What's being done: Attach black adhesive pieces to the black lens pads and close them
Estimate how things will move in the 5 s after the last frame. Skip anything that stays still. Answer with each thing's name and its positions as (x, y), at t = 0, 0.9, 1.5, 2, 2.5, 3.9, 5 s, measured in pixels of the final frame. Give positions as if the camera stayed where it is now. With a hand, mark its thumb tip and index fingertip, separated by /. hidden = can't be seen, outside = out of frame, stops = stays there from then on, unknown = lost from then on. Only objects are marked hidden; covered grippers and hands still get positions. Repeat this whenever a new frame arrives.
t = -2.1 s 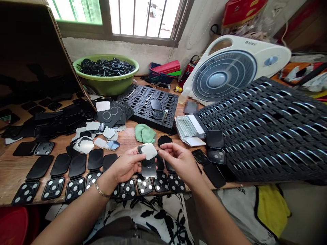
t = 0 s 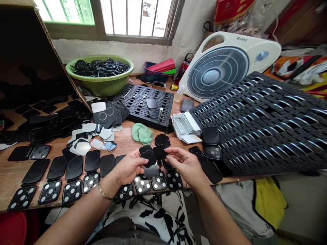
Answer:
black square adhesive piece: (148, 158) (178, 173) (177, 174) (173, 169) (174, 172) (145, 149) (148, 152)
black square adhesive piece: (159, 152) (195, 167) (195, 165) hidden hidden hidden hidden
black square adhesive piece: hidden hidden hidden hidden hidden (173, 147) (162, 141)
left hand: (153, 161)/(154, 153) (174, 164)/(180, 166) (172, 162)/(179, 164) (174, 166)/(176, 160) (181, 171)/(177, 164) (142, 145)/(147, 144) (149, 159)/(150, 145)
right hand: (165, 156)/(166, 151) (205, 171)/(201, 168) (185, 176)/(187, 177) (202, 167)/(202, 167) (183, 175)/(182, 165) (179, 147)/(179, 152) (167, 139)/(167, 140)

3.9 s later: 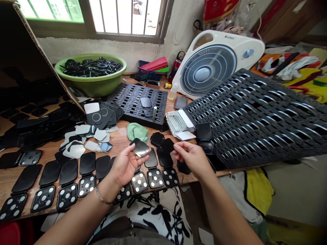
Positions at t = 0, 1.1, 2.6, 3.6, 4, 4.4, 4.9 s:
black square adhesive piece: (141, 148) (143, 151) (147, 150) (156, 146) (155, 151) (152, 150) (151, 158)
black square adhesive piece: (168, 145) (158, 139) stops
left hand: (137, 145)/(142, 143) (145, 158)/(145, 145) (147, 158)/(146, 144) (159, 152)/(156, 139) (158, 157)/(155, 143) (157, 156)/(153, 143) (156, 151)/(154, 155)
right hand: (174, 145)/(175, 149) (163, 138)/(163, 138) (151, 146)/(152, 147) (164, 153)/(159, 152) (159, 157)/(158, 152) (158, 156)/(156, 152) (159, 160)/(153, 155)

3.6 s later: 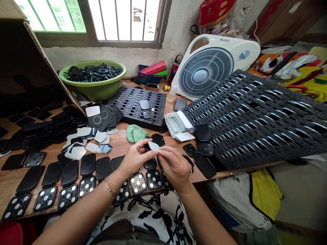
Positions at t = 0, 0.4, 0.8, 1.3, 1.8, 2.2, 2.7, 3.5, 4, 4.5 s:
black square adhesive piece: (153, 146) (152, 151) (150, 150) (148, 158) (148, 159) (148, 159) (149, 159) (151, 160) (141, 139) (168, 165)
left hand: (156, 152)/(154, 140) (154, 157)/(152, 144) (153, 156)/(150, 144) (153, 151)/(151, 156) (153, 150)/(152, 156) (155, 153)/(152, 158) (156, 153)/(153, 158) (157, 154)/(152, 159) (145, 140)/(145, 135) (172, 166)/(166, 158)
right hand: (160, 154)/(156, 152) (156, 157)/(155, 153) (155, 156)/(153, 152) (155, 160)/(150, 155) (156, 161)/(150, 155) (154, 161)/(148, 157) (154, 162)/(149, 157) (156, 161)/(150, 156) (164, 141)/(164, 140) (177, 164)/(174, 159)

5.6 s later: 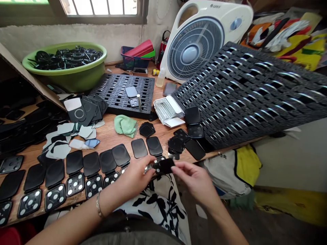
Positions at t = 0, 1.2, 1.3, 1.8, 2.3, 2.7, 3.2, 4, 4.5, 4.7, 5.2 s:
black square adhesive piece: (167, 166) (160, 164) stops
black square adhesive piece: hidden hidden hidden hidden hidden hidden hidden (146, 129) (139, 139) (133, 145) (125, 151)
left hand: (155, 169)/(159, 161) (158, 173)/(158, 155) (158, 173)/(158, 155) (158, 173)/(158, 156) (158, 173)/(159, 156) (158, 173)/(159, 156) (158, 173)/(158, 155) (143, 161)/(142, 145) (132, 144)/(130, 132) (129, 145)/(129, 133) (121, 150)/(123, 139)
right hand: (170, 167)/(170, 167) (163, 162)/(165, 164) (163, 162)/(165, 165) (163, 162)/(165, 165) (162, 162)/(166, 167) (162, 165)/(163, 159) (161, 165)/(166, 159) (146, 135)/(153, 130) (140, 140)/(143, 138) (130, 151)/(131, 148) (121, 155)/(123, 154)

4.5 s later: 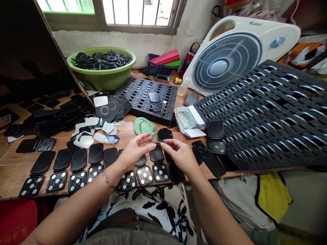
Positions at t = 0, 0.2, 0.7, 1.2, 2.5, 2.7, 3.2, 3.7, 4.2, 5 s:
black square adhesive piece: (157, 142) (153, 147) (145, 152) (143, 156) (147, 157) (147, 157) (173, 158) (173, 162) (167, 168) (161, 171)
black square adhesive piece: hidden hidden hidden hidden hidden hidden (138, 154) (166, 134) stops
left hand: (156, 146)/(152, 135) (154, 147)/(152, 135) (146, 150)/(147, 140) (144, 152)/(145, 146) (150, 159)/(151, 148) (149, 162)/(152, 150) (140, 152)/(145, 147) (164, 133)/(170, 128) (158, 170)/(160, 152) (159, 182)/(161, 160)
right hand: (161, 144)/(162, 142) (152, 152)/(151, 150) (144, 155)/(143, 155) (148, 162)/(140, 157) (151, 159)/(144, 154) (150, 161)/(143, 151) (176, 157)/(178, 156) (176, 160)/(177, 158) (171, 164)/(173, 166) (164, 167)/(167, 172)

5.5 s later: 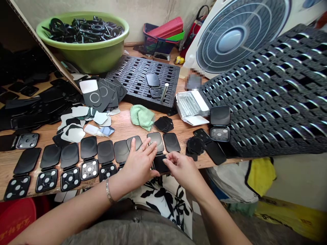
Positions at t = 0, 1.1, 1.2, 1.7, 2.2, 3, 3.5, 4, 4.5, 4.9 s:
black square adhesive piece: (164, 124) (164, 124) (164, 124) (161, 124) (146, 166) (142, 168) stops
left hand: (159, 173)/(161, 151) (160, 175)/(159, 149) (158, 174)/(156, 147) (142, 177)/(140, 153) (142, 176)/(140, 153) stops
right hand: (164, 159)/(167, 165) (171, 146)/(167, 142) (166, 133)/(167, 128) (161, 128)/(164, 122) (150, 164)/(152, 162) (145, 166)/(148, 167) (147, 167)/(148, 165) (147, 166)/(150, 159) (149, 185)/(139, 172) (155, 162)/(144, 156)

